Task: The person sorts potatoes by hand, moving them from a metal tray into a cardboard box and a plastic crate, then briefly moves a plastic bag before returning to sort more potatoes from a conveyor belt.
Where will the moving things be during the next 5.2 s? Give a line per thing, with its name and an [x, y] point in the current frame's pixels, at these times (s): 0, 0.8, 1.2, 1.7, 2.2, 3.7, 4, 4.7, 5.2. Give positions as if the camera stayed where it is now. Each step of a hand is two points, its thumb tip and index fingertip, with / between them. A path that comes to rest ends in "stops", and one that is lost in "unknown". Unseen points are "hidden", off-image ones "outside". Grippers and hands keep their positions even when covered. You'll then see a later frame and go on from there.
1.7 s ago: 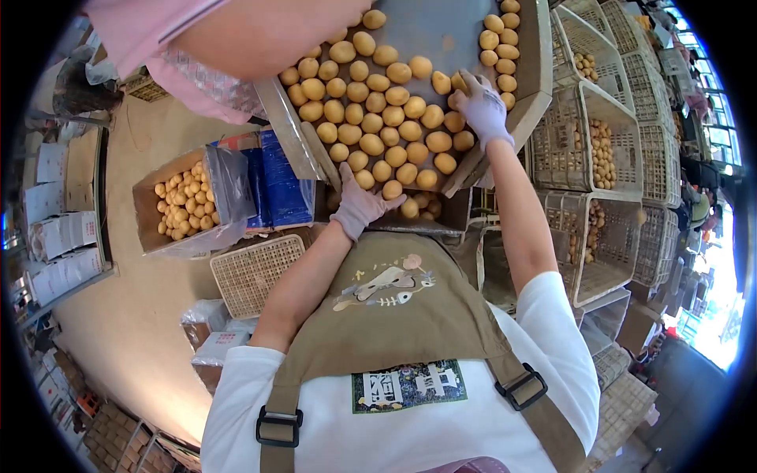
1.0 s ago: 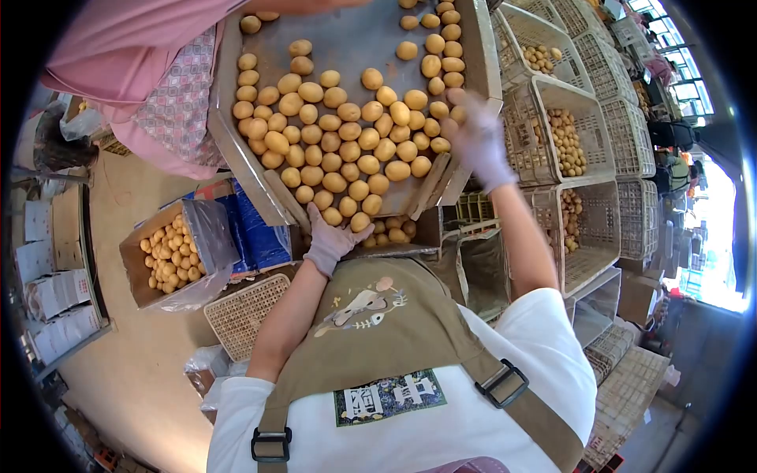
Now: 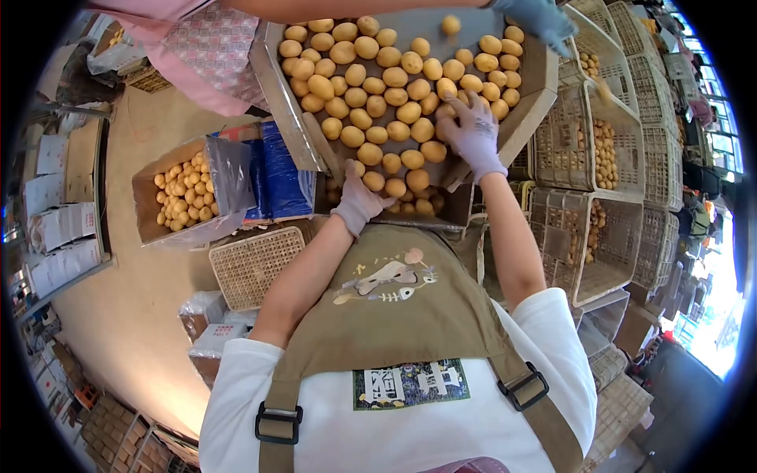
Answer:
right hand: [442, 117]/[446, 94] [433, 95]/[440, 73] [392, 139]/[395, 139] [431, 136]/[434, 128] [412, 145]/[411, 122] [440, 141]/[431, 127] [430, 148]/[433, 132] [418, 141]/[420, 128] [434, 136]/[435, 119]

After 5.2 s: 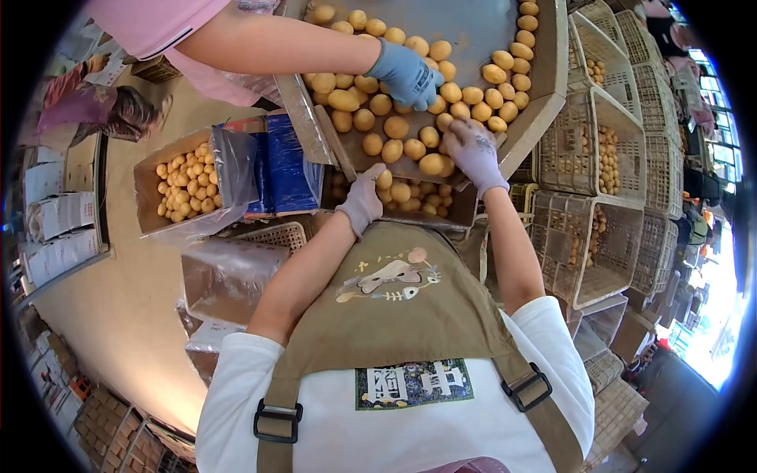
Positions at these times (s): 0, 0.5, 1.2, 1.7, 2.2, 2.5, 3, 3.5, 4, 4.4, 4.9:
left hand: [376, 158]/[387, 158] [363, 151]/[393, 157] [372, 152]/[397, 151] [353, 148]/[393, 154] [359, 150]/[390, 153] [380, 153]/[401, 155] [365, 150]/[390, 148] [354, 148]/[391, 149] stops
right hand: [445, 135]/[446, 117] [390, 151]/[381, 130] [371, 146]/[363, 129] [417, 189]/[408, 151] [416, 185]/[411, 150] [419, 157]/[421, 132] [392, 148]/[385, 121] [420, 170]/[420, 143] [472, 104]/[471, 88] [440, 168]/[438, 142] [439, 162]/[439, 136]

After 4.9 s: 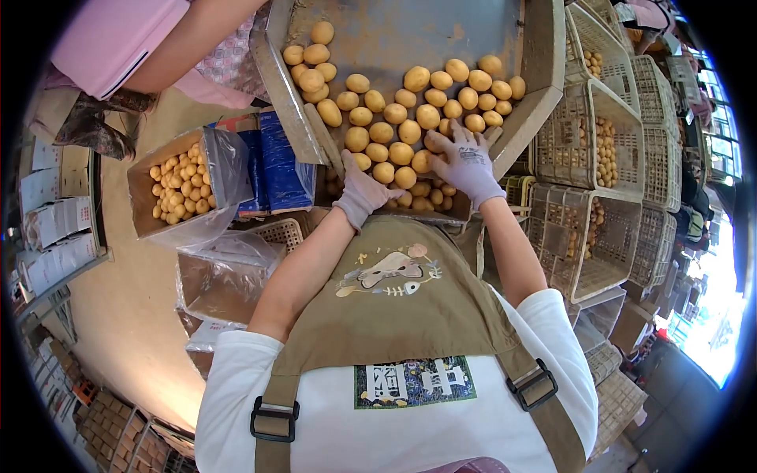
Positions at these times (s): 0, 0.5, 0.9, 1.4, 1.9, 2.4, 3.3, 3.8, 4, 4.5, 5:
left hand: [347, 147]/[381, 147] [354, 145]/[380, 147] [352, 145]/[380, 148] [346, 145]/[377, 147] [347, 144]/[382, 148] [385, 122]/[373, 137] [353, 129]/[378, 138] [347, 143]/[384, 142] [347, 145]/[381, 148] [349, 142]/[385, 146] [379, 159]/[373, 145]
right hand: [433, 159]/[433, 132] [413, 181]/[407, 142] [431, 135]/[430, 124] [433, 131]/[431, 112] [399, 156]/[396, 135] [446, 157]/[440, 128] [402, 186]/[392, 154] [404, 171]/[396, 137] [487, 105]/[490, 77] [505, 103]/[510, 77] [500, 202]/[506, 184]

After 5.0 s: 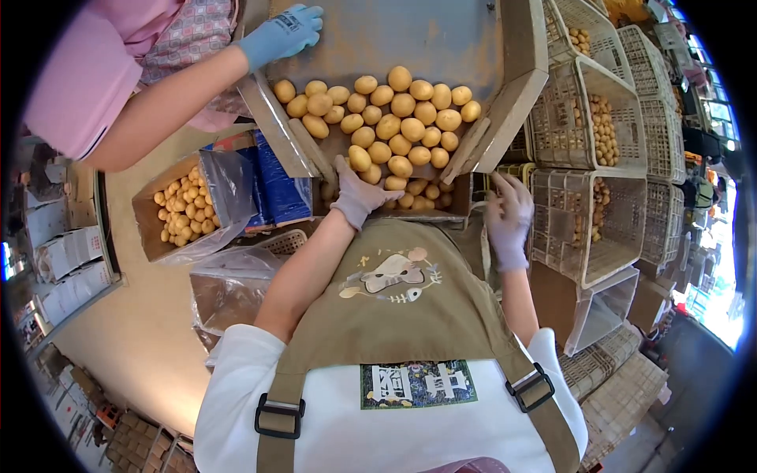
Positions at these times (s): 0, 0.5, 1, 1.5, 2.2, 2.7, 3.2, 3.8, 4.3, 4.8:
empty cardboard box with clear plastic liner: [232, 292] [232, 292] [232, 292] [232, 292] [232, 292] [232, 292] [232, 292] [240, 314] [267, 317] [278, 300]
left hand: [369, 164]/[363, 151] [360, 168]/[366, 158] [348, 163]/[379, 163] [342, 156]/[386, 153] [343, 156]/[384, 156] [342, 147]/[372, 142] [294, 247]/[290, 240] [287, 302]/[267, 300] [332, 318]/[315, 303] [309, 325]/[308, 321]
right hand: [493, 194]/[497, 176] [409, 159]/[403, 131] [365, 155]/[355, 141] [395, 123]/[373, 129] [395, 130]/[411, 107] [372, 171]/[359, 140] stops

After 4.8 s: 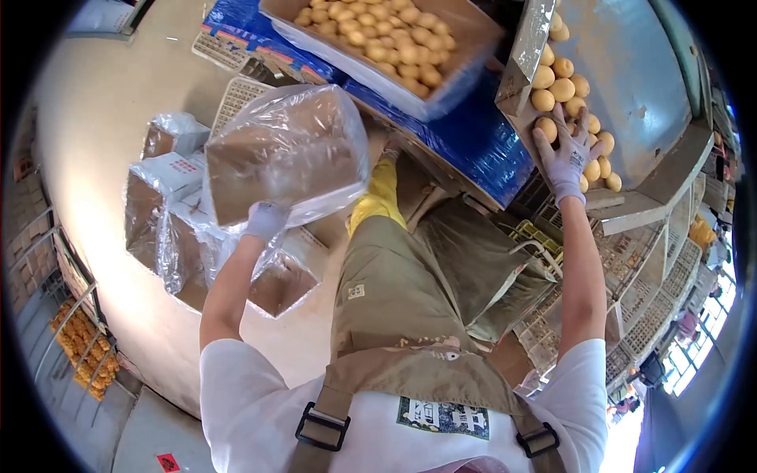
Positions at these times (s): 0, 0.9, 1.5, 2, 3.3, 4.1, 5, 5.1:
empty cardboard box with clear plastic liner: [286, 156] [492, 164] [534, 183] stops
left hand: [288, 213]/[287, 207] [467, 228]/[462, 228] [535, 120]/[522, 142] [520, 104]/[538, 134] [532, 115]/[534, 122] [525, 99]/[539, 134] [527, 94]/[544, 125] [528, 94]/[545, 124]
right hand: [535, 132]/[554, 106] [541, 133]/[563, 107] [560, 135]/[576, 112] [554, 81]/[552, 57] [551, 183]/[561, 151] [570, 90]/[574, 69] [637, 194]/[630, 177] [636, 199]/[624, 181]

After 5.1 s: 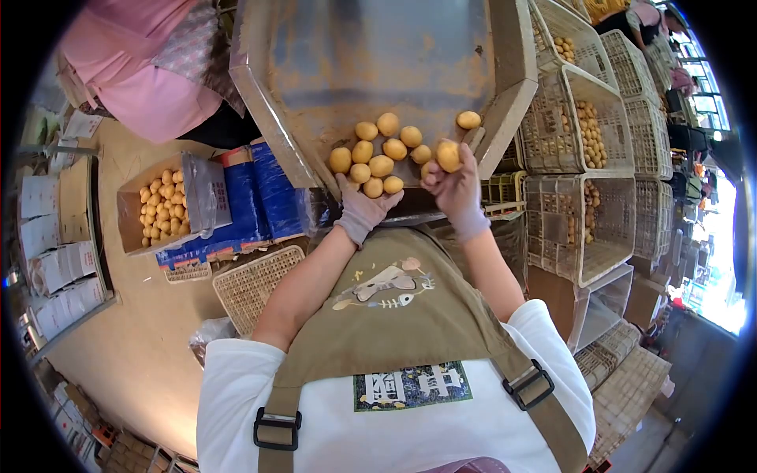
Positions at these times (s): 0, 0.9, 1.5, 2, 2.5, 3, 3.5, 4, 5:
golden yellow potato: [448, 155] [416, 148] [427, 175] [421, 166] [414, 158] [418, 159] [445, 139] hidden hidden
small oval yellow potato: [468, 119] [468, 119] [468, 119] [468, 119] [468, 119] [468, 119] [468, 119] [447, 134] [423, 137]
right hand: [464, 146]/[440, 147] [411, 156]/[422, 127] [500, 225]/[504, 208] [387, 156]/[393, 135] [397, 168]/[416, 148] [401, 163]/[418, 148] [397, 169]/[386, 149] [434, 139]/[437, 117] [413, 225]/[405, 210]

